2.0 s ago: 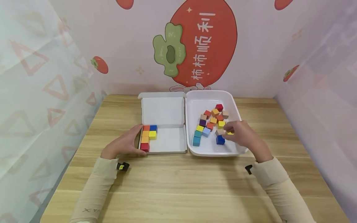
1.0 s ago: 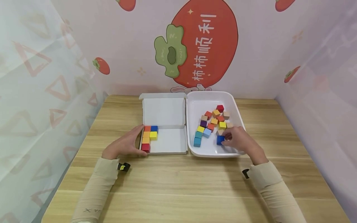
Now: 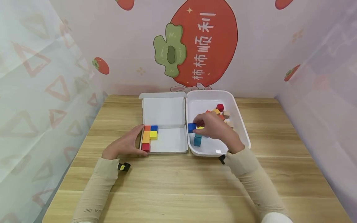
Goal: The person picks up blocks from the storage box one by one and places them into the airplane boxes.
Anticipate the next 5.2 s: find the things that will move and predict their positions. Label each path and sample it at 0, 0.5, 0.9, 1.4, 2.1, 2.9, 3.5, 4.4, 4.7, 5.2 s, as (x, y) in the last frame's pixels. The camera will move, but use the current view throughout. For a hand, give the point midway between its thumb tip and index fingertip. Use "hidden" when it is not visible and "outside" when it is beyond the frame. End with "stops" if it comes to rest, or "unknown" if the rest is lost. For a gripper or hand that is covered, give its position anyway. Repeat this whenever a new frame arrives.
dark blue block: (192, 128) (169, 132) (156, 137) (155, 140) (153, 141) stops
plain wooden block: (221, 133) (221, 133) (221, 133) (221, 133) (221, 133) (221, 133) (221, 133) (220, 132) (220, 130) (206, 128)
right hand: (193, 130) (169, 133) (156, 138) (155, 141) (153, 143) (179, 133) (218, 135) (220, 135) (220, 134) (206, 132)

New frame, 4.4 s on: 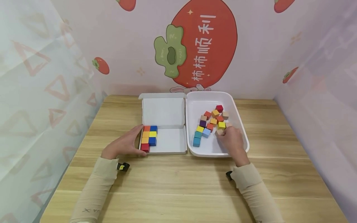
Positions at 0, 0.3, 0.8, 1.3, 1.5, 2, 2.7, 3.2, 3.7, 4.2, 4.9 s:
plain wooden block: (220, 133) (219, 130) (206, 129) (185, 131) (172, 133) (154, 141) (153, 146) stops
right hand: (219, 136) (219, 134) (206, 132) (185, 133) (172, 135) (155, 143) (153, 149) (152, 149) (167, 140) (218, 132) (231, 135)

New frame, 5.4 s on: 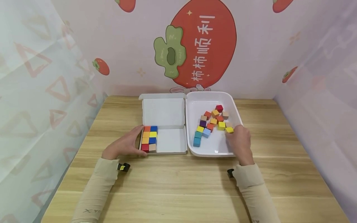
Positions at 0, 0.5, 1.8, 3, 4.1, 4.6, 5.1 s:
yellow block: (229, 130) (214, 126) (163, 129) (161, 129) stops
right hand: (230, 133) (215, 129) (163, 131) (162, 130) (215, 121) (231, 126) (229, 129)

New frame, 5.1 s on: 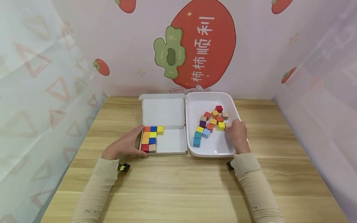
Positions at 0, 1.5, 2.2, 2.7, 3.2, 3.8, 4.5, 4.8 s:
plain wooden block: (228, 126) (208, 121) (175, 126) (162, 133) (160, 135) stops
right hand: (229, 129) (209, 124) (175, 129) (162, 136) (162, 136) (168, 131) (216, 124) (223, 127)

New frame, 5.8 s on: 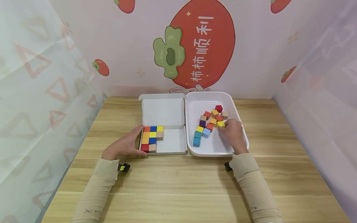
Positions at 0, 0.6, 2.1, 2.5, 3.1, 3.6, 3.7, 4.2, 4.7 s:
yellow block: (221, 125) (212, 122) (160, 140) stops
right hand: (222, 127) (213, 124) (160, 140) (160, 141) (167, 137) (197, 134) (200, 136) (201, 142) (198, 143)

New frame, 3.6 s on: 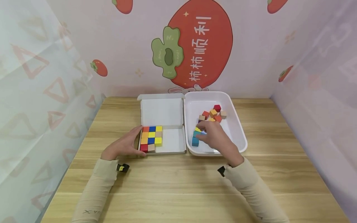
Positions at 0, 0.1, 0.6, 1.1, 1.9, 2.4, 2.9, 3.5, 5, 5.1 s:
teal-blue block: (195, 142) (195, 142) (195, 142) (195, 141) (195, 134) (181, 134) (162, 141) (158, 147) stops
right hand: (195, 134) (198, 135) (199, 142) (197, 143) (198, 137) (183, 137) (164, 143) (160, 149) (199, 135) (199, 136)

